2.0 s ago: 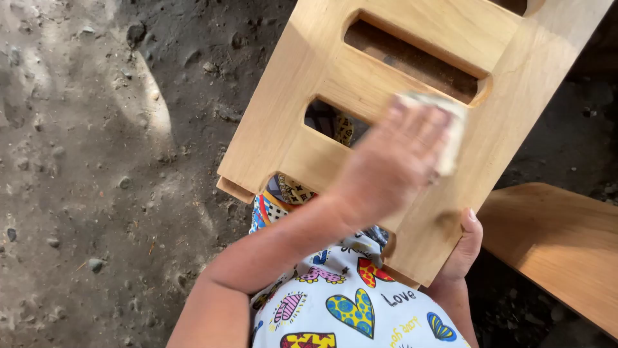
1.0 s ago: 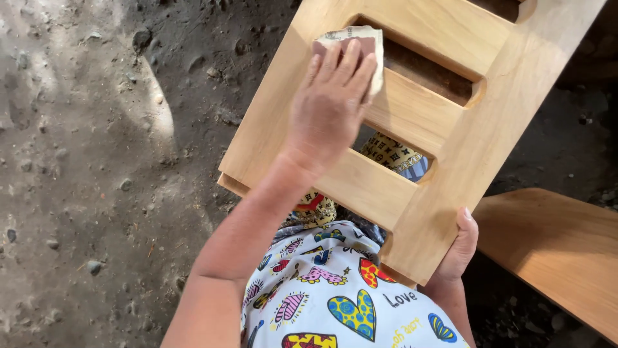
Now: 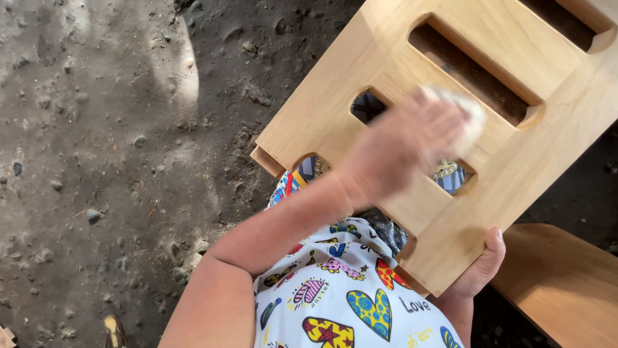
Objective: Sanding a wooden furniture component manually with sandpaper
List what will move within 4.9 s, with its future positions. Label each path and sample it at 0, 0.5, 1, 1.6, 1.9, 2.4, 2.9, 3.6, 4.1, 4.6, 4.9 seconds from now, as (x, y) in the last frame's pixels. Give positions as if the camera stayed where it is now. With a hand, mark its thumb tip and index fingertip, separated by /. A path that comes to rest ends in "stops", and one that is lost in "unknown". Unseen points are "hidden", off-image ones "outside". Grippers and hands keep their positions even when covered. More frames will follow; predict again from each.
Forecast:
folded sandpaper: (452, 118) (472, 167) (475, 168) (333, 66) (309, 99) (382, 11) (350, 65) (318, 110) outside (296, 134) (345, 65)
left hand: (424, 137)/(473, 125) (442, 196)/(484, 175) (465, 203)/(496, 170) (333, 110)/(348, 62) (311, 148)/(327, 107) (373, 59)/(399, 24) (341, 109)/(366, 76) (310, 150)/(333, 121) (413, 31)/(438, 12) (294, 173)/(311, 144) (346, 104)/(364, 69)
right hand: (496, 230)/(470, 198) (495, 232)/(476, 189) (495, 230)/(479, 190) (489, 224)/(472, 201) (494, 211)/(483, 205) (494, 210)/(484, 195) (496, 210)/(488, 199) (498, 212)/(490, 200) stops

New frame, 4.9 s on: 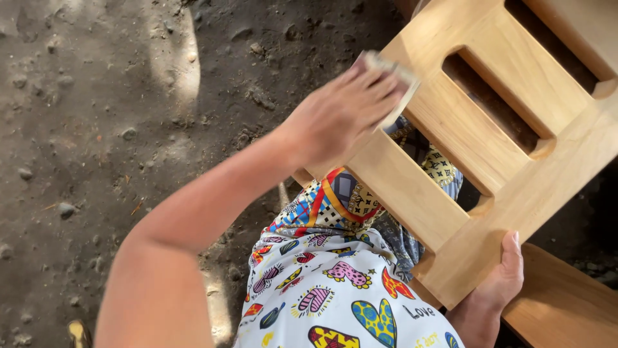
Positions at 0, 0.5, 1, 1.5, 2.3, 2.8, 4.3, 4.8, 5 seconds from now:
slatted wooden panel: (489, 110) (484, 112) (487, 123) (508, 124) (497, 122) (488, 119) (490, 116) (492, 113) (489, 118)
folded sandpaper: (384, 85) (414, 53) (345, 128) (460, 221) (510, 227) (560, 162) (596, 137) (542, 187) (595, 137)
left hand: (380, 122)/(404, 91) (411, 94)/(430, 66) (342, 163)/(363, 134) (416, 252)/(477, 231) (316, 165)/(275, 123) (324, 159)/(321, 132) (320, 173)/(328, 158) (320, 172)/(332, 161) (318, 174)/(331, 163)
right hand: (513, 236)/(498, 223) (552, 241)/(616, 231) (529, 238)/(567, 224) (434, 242)/(479, 217) (474, 240)/(503, 222) (537, 180)/(557, 160) (574, 154)/(593, 132) (524, 211)/(534, 189) (578, 154)/(591, 133)

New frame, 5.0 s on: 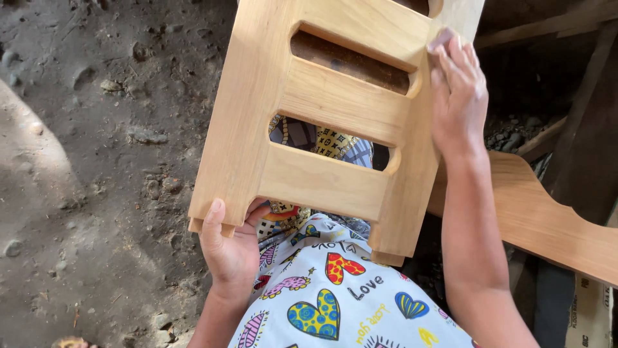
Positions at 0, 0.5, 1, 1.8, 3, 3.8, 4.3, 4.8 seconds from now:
slatted wooden panel: (350, 70) (348, 72) (346, 81) (344, 82) (348, 72) (349, 64) stops
folded sandpaper: (442, 46) (399, 192) (417, 180) (403, 198) (432, 106) (456, 30) (434, 111) (453, 2)
left hand: (220, 204)/(232, 181) (215, 202)/(217, 187) (304, 249)/(305, 192) (359, 194)/(370, 188) (359, 190)/(366, 193) (360, 195)/(371, 189) (362, 195)/(377, 192) (364, 198)/(372, 187)
right hand: (437, 67)/(439, 44) (391, 212)/(388, 190) (413, 205)/(409, 181) (399, 217)/(396, 195) (427, 124)/(424, 109) (456, 53)/(457, 29) (427, 136)/(427, 112) (451, 33)/(449, 4)

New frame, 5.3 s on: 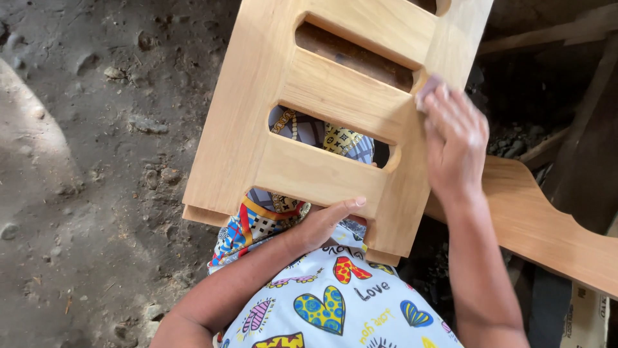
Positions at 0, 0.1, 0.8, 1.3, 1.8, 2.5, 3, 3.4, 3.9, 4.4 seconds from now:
folded sandpaper: (431, 94) (451, 49) (424, 115) (440, 79) (470, 25) (442, 77) (422, 139) (459, 28) (439, 104) hidden
left hand: (364, 197)/(359, 183) (364, 197)/(358, 185) (372, 191)/(363, 177) (361, 198)/(366, 185) (358, 197)/(366, 190) (363, 195)/(359, 187) (361, 197)/(360, 189) (359, 195)/(367, 183) (360, 196)/(369, 183) (356, 196)/(366, 172)
right hand: (425, 117)/(426, 99) (443, 68)/(441, 51) (419, 143)/(420, 120) (432, 108)/(437, 80) (466, 46)/(473, 23) (437, 99)/(435, 82) (412, 162)/(414, 140) (459, 50)/(466, 26) (431, 128)/(432, 108) outside

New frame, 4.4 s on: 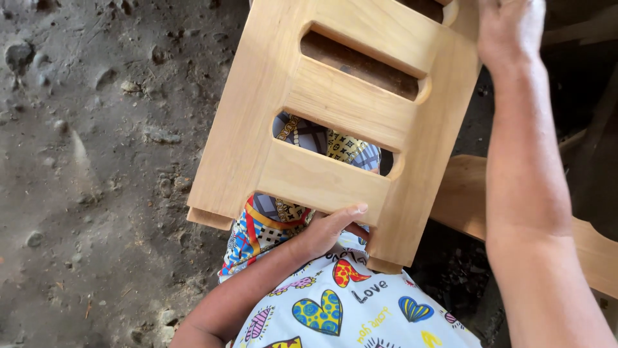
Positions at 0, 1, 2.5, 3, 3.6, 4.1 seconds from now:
folded sandpaper: hidden hidden (478, 71) (435, 135) (472, 36) (433, 131)
left hand: (363, 207)/(373, 182) (366, 209)/(375, 178) (375, 201)/(374, 193) (372, 205)/(372, 197) (368, 207)/(375, 201) (372, 206)/(370, 196)

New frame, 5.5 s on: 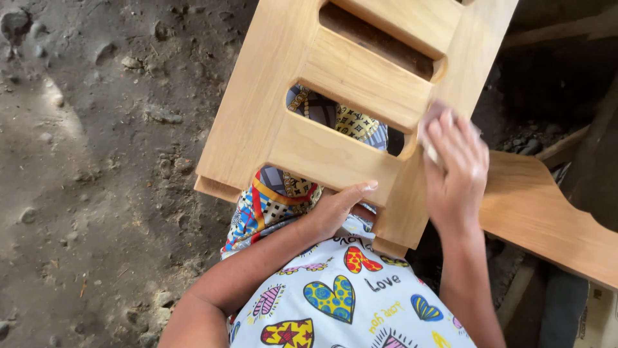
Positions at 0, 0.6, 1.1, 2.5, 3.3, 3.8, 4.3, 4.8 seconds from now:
slatted wooden panel: (373, 50) (375, 50) (375, 51) (375, 49) (374, 50) (378, 51) (380, 49) (391, 60)
folded sandpaper: (436, 124) (483, 9) (432, 154) (483, 31) (487, 13) (438, 158) (487, 17) (459, 141)
left hand: (375, 185)/(380, 181) (374, 184)/(379, 179) (375, 187)/(371, 180) (374, 182)/(378, 178) (373, 183)/(378, 178) (380, 185)/(373, 178) (363, 191)/(379, 196) (362, 229)/(353, 172)
right hand: (428, 143)/(432, 121) (475, 38)/(479, 15) (419, 170)/(425, 150) (476, 54)/(485, 32) (485, 31)/(492, 13) (424, 168)/(427, 151) (483, 38)/(494, 18) (471, 140)/(464, 135)

